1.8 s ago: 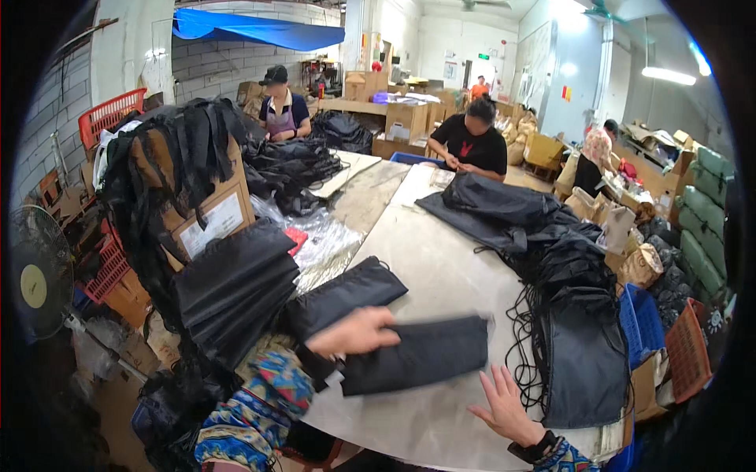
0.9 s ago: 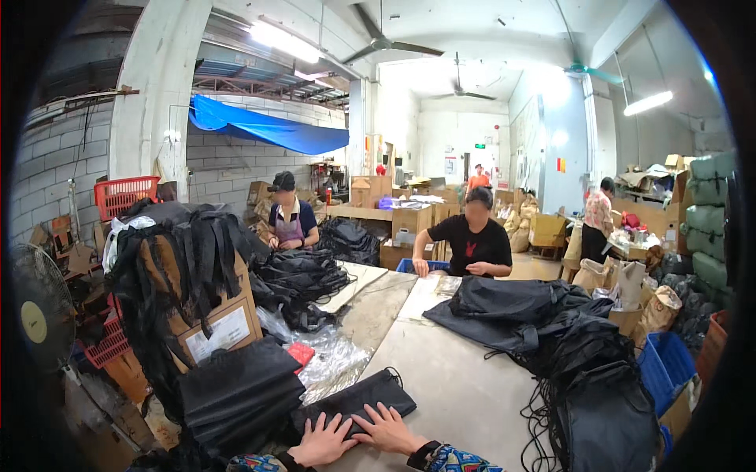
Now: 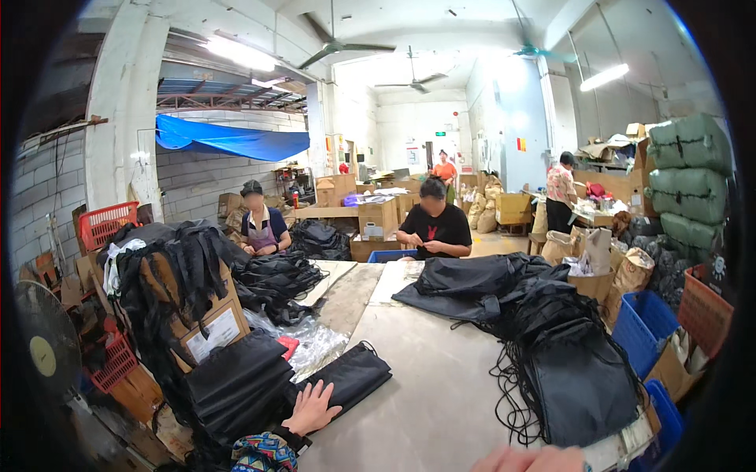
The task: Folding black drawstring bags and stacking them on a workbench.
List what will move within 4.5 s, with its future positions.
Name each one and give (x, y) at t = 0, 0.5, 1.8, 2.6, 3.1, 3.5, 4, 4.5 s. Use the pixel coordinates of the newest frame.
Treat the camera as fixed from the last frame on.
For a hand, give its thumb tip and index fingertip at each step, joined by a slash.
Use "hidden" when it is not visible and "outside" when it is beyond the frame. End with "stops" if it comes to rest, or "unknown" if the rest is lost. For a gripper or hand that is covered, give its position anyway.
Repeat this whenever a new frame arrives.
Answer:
black drawstring bag: (584, 387) (584, 387) (580, 394) (524, 463) (471, 466) (436, 471) outside outside
black drawstring bag: hidden hidden hidden (573, 379) (560, 400) (548, 414) (526, 441) (567, 392)
left hand: (341, 411)/(330, 386) (346, 419)/(337, 391) (391, 464)/(393, 434) (464, 438)/(452, 402) (378, 423)/(389, 414) (353, 410)/(358, 401) (351, 423)/(355, 414) (362, 426)/(359, 416)

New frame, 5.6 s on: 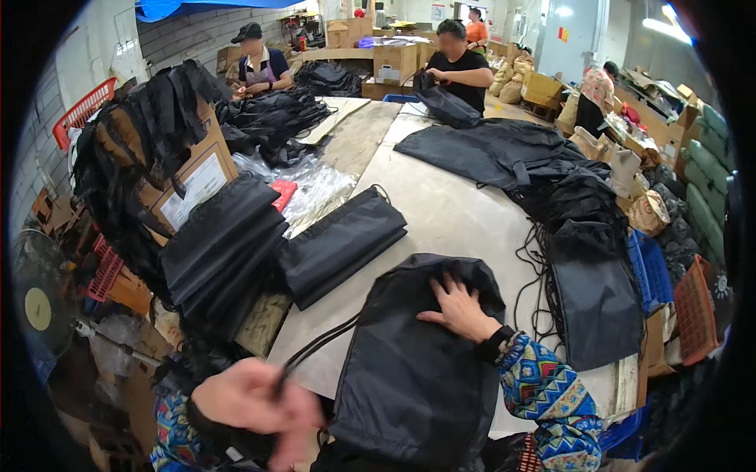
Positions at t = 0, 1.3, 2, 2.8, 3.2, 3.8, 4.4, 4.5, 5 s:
black drawstring bag: (419, 360) (436, 343) (438, 332) (451, 357) (441, 359) (441, 361) (437, 370) (423, 364) (445, 360)
left hand: (302, 409)/(327, 418) (400, 359)/(397, 345) (407, 324)/(404, 307) (431, 312)/(434, 274) (433, 309)/(450, 289) (431, 356)/(467, 334) (409, 376)/(437, 361) (379, 342)/(391, 339) (391, 345)/(384, 331)
right hand: (422, 317)/(437, 280) (463, 355)/(467, 353) (468, 332)/(475, 333) (513, 292)/(507, 286) (487, 362)/(466, 347) (527, 375)/(511, 359) (498, 369)/(492, 377) (494, 360)/(483, 371) (512, 361)/(513, 356)

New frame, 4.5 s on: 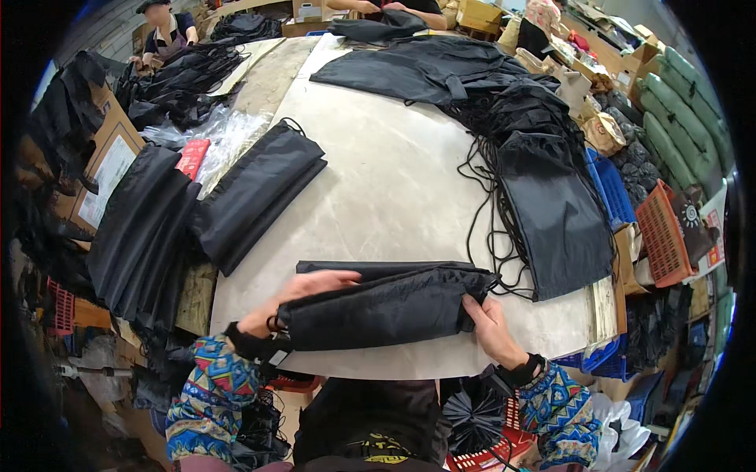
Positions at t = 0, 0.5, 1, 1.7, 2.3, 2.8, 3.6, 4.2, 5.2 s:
black drawstring bag: (387, 307) (413, 300) (406, 291) (400, 278) (408, 282) (388, 286) (290, 179) (275, 181) (275, 181)
black drawstring bag: (556, 222) (556, 222) (556, 222) (556, 222) (556, 222) (556, 222) (556, 222) (574, 228) (430, 309)
left hand: (337, 288)/(351, 282) (352, 289)/(344, 274) (434, 333)/(440, 293) (337, 283)/(320, 267) (385, 273)/(378, 253) (389, 263)/(375, 255) (276, 210)/(260, 179) (270, 197)/(252, 169) (347, 287)/(355, 282)
right hand: (467, 296)/(457, 308) (487, 296)/(488, 290) (483, 287)/(485, 281) (438, 315)/(444, 280) (437, 319)/(445, 283) (438, 320)/(442, 278) (283, 209)/(283, 180) (551, 244)/(550, 245) (400, 276)/(405, 238)

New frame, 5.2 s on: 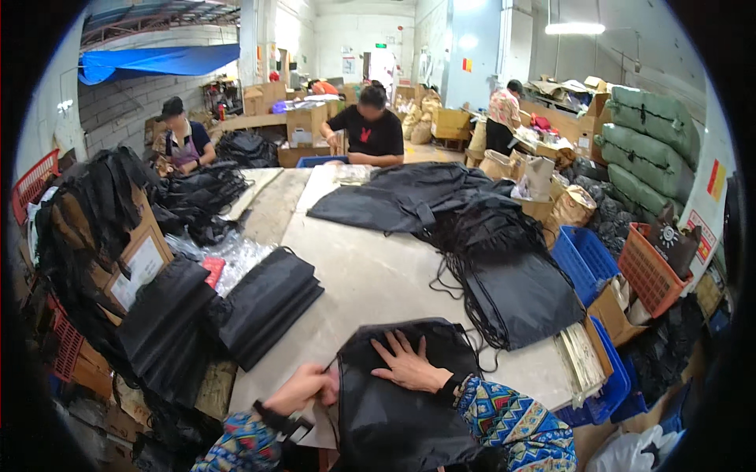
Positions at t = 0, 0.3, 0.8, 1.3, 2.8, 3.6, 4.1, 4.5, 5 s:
black drawstring bag: (404, 395) (391, 387) (376, 397) (380, 379) (388, 365) (381, 378) (381, 386) (380, 400) (376, 401)
left hand: (330, 385)/(337, 381) outside (372, 368)/(381, 357) (368, 365)/(383, 349) (320, 332)/(318, 323) (373, 329)/(378, 314) (366, 376)/(388, 362) (372, 408)/(403, 390) (371, 424)/(403, 408)
right hand: (375, 373)/(376, 342) (368, 358)/(372, 334) (411, 329)/(422, 299) (488, 331)/(478, 333) (437, 308)/(436, 298) (416, 377)/(398, 370) (443, 384)/(423, 371) (455, 428)/(433, 424) (439, 443)/(426, 430)

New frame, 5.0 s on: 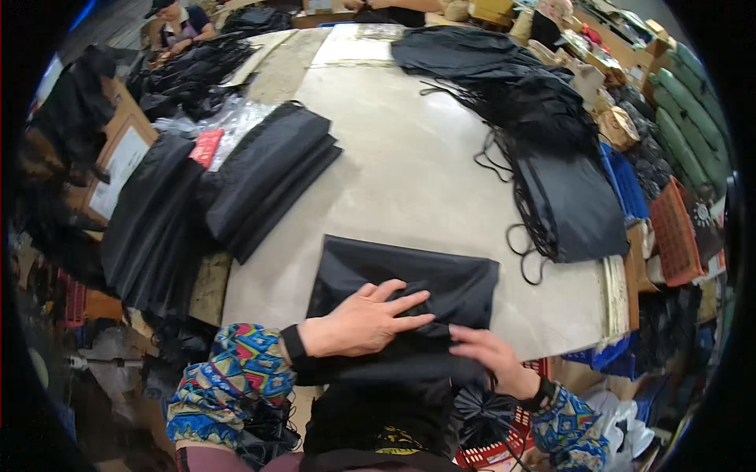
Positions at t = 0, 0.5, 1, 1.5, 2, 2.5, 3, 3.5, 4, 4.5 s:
black drawstring bag: (399, 309) (403, 288) (414, 284) (405, 291) (258, 170) (285, 197) (310, 219) (291, 277) (302, 309) (107, 219)
stack of folded black bags: (276, 184) (276, 184) (276, 184) (276, 184) (276, 184) (294, 208) (322, 225) (304, 279) (309, 309) (116, 221)
left hand: (388, 333)/(429, 316) (318, 314)/(336, 300) (362, 280)/(354, 248) (413, 269)/(398, 256) (240, 150)/(230, 158) (267, 177)/(253, 189) (293, 210)/(302, 221) (271, 267)/(304, 263) (272, 307)/(273, 289) (103, 219)/(97, 178)
right hand: (464, 369)/(453, 351) (476, 297)/(467, 295) (481, 270)/(472, 282) (482, 267)/(478, 267) (293, 218)/(294, 227) (333, 227)/(338, 237) (326, 229)/(346, 225) (332, 319)/(357, 254) (333, 363)/(364, 274) (148, 269)/(146, 251)

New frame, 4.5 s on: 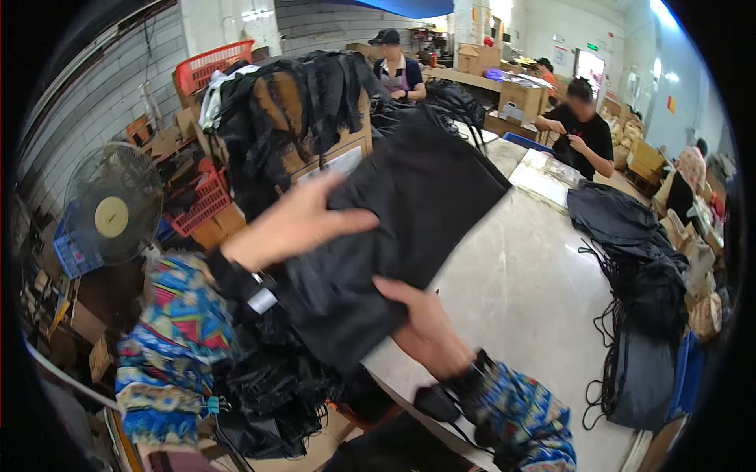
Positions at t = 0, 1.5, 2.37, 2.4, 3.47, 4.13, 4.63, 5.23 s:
black drawstring bag: (384, 230) (349, 230) stops
stack of folded black bags: (387, 236) (356, 234) (350, 238) stops
black fabric strip: hidden (404, 287) (353, 218) (351, 218) (339, 217) (374, 236) (352, 219) (359, 231)
left hand: (368, 222)/(366, 183) (356, 252)/(342, 229) (356, 262)/(344, 235) (356, 261)/(346, 235) (338, 238)/(335, 252) (399, 261)/(417, 250) (330, 217)/(341, 215) (335, 226)/(329, 228)
right hand: (379, 281)/(370, 263) (421, 291)/(425, 289) (356, 217)/(351, 221) (351, 213)/(345, 220) (350, 205)/(345, 215) (333, 227)/(332, 222) (344, 217)/(335, 224) (339, 223)/(341, 222)

